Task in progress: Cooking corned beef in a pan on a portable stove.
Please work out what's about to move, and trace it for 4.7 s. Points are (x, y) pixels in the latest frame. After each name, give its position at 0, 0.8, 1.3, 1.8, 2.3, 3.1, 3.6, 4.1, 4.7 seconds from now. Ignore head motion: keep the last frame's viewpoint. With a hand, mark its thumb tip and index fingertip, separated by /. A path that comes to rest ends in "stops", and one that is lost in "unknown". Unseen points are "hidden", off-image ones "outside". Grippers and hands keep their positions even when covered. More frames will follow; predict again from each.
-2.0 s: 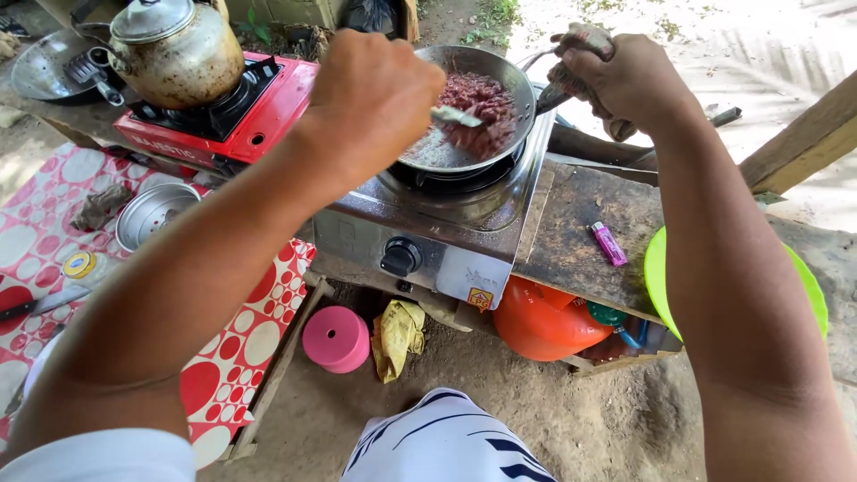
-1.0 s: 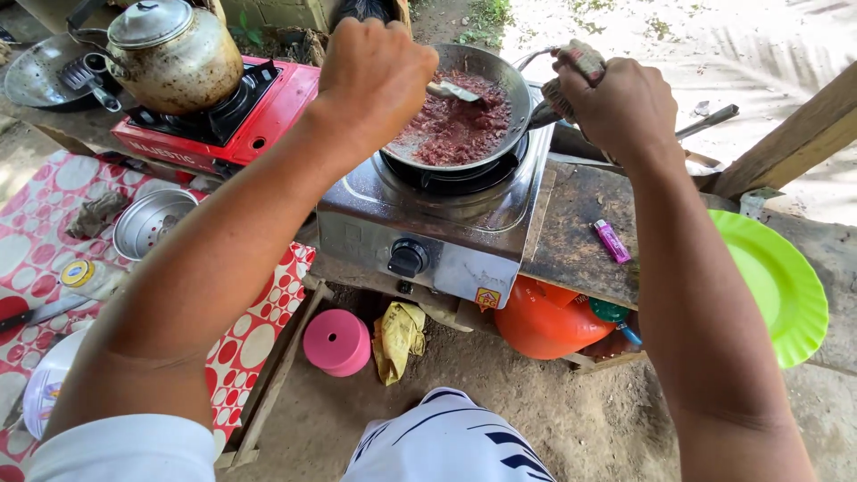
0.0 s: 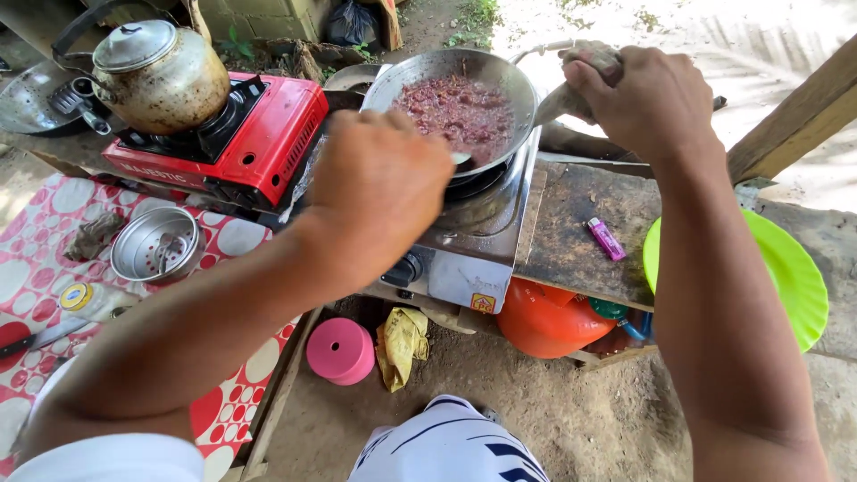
metal spatula: (457, 158) (416, 119) (387, 98) (396, 100) (374, 142) (391, 126) (373, 123) (419, 158) (368, 149)
brown cloth rag: (584, 78) (642, 230) (634, 288) (620, 321) (605, 361) (646, 353) (681, 355) (690, 252) (654, 94)
left hand: (409, 158)/(393, 168) (378, 89)/(375, 100) (345, 79)/(347, 91) (360, 74)/(363, 80) (315, 176)/(327, 149) (348, 182)/(347, 155) (330, 149)/(333, 131) (367, 160)/(365, 164) (315, 142)/(314, 148)
right hand: (569, 73)/(614, 98) (682, 212)/(659, 195) (653, 297)/(648, 257) (638, 340)/(639, 305) (626, 369)/(635, 322) (668, 363)/(665, 332) (713, 357)/(701, 320) (725, 242)/(713, 224) (707, 89)/(684, 105)

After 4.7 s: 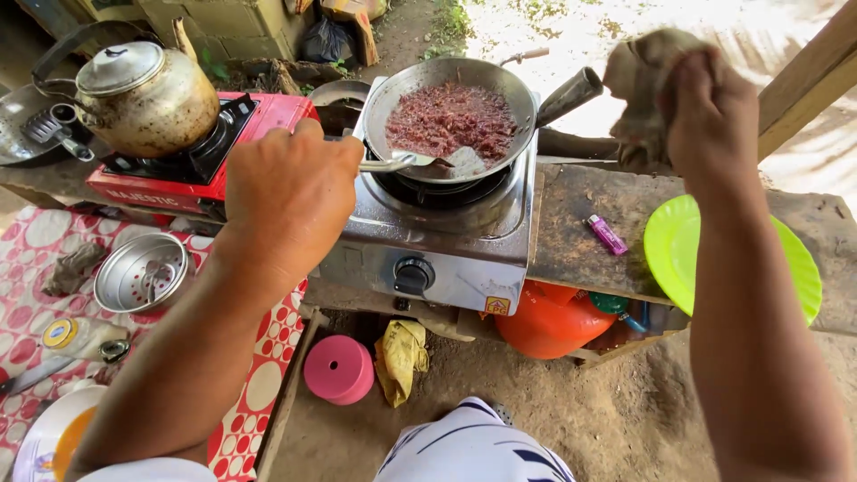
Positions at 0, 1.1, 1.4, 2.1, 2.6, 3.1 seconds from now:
metal spatula: (391, 163) (340, 114) (374, 117) (386, 105) (368, 105) (369, 136)
brown cloth rag: (651, 96) (602, 83) (603, 82) (408, 280) (400, 272) (532, 249)
left hand: (339, 159)/(336, 166) (293, 86)/(290, 80) (334, 93)/(327, 89) (349, 90)/(339, 89) (332, 97)/(312, 100) (328, 149)/(315, 145)
right hand: (701, 89)/(679, 105) (608, 112)/(591, 63) (605, 113)/(590, 65) (432, 285)/(416, 261) (430, 283)/(409, 257) (519, 275)/(512, 255)

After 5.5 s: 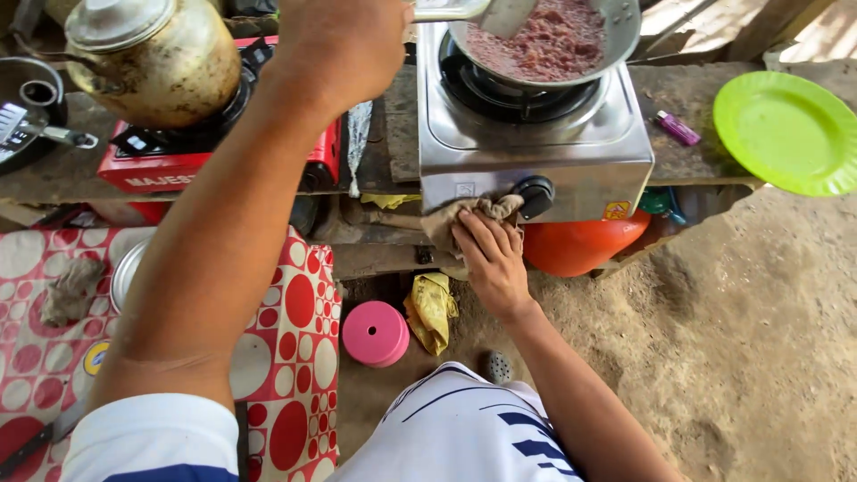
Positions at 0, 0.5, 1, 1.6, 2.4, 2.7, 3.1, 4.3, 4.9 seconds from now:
metal spatula: (458, 12) hidden hidden outside outside (490, 28) outside (495, 6) outside
brown cloth rag: (466, 221) (457, 180) (526, 238) (602, 185) (650, 172) (646, 178) (648, 160) (717, 150) (700, 158)
right hand: (469, 251)/(456, 222) (462, 213)/(466, 169) (521, 270)/(506, 246) (621, 203)/(620, 170) (655, 194)/(666, 154) (654, 197)/(667, 156) (650, 184)/(668, 143) (721, 140)/(737, 121) (704, 153)/(715, 130)

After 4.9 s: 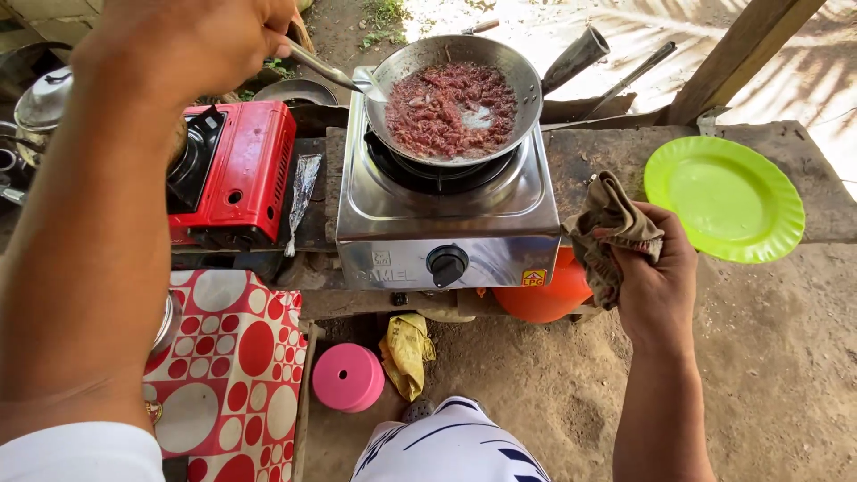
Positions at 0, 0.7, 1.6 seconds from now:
metal spatula: (341, 79) (422, 81) (416, 79)
left hand: (283, 33)/(289, 29) (374, 53)/(377, 68) (366, 48)/(374, 68)

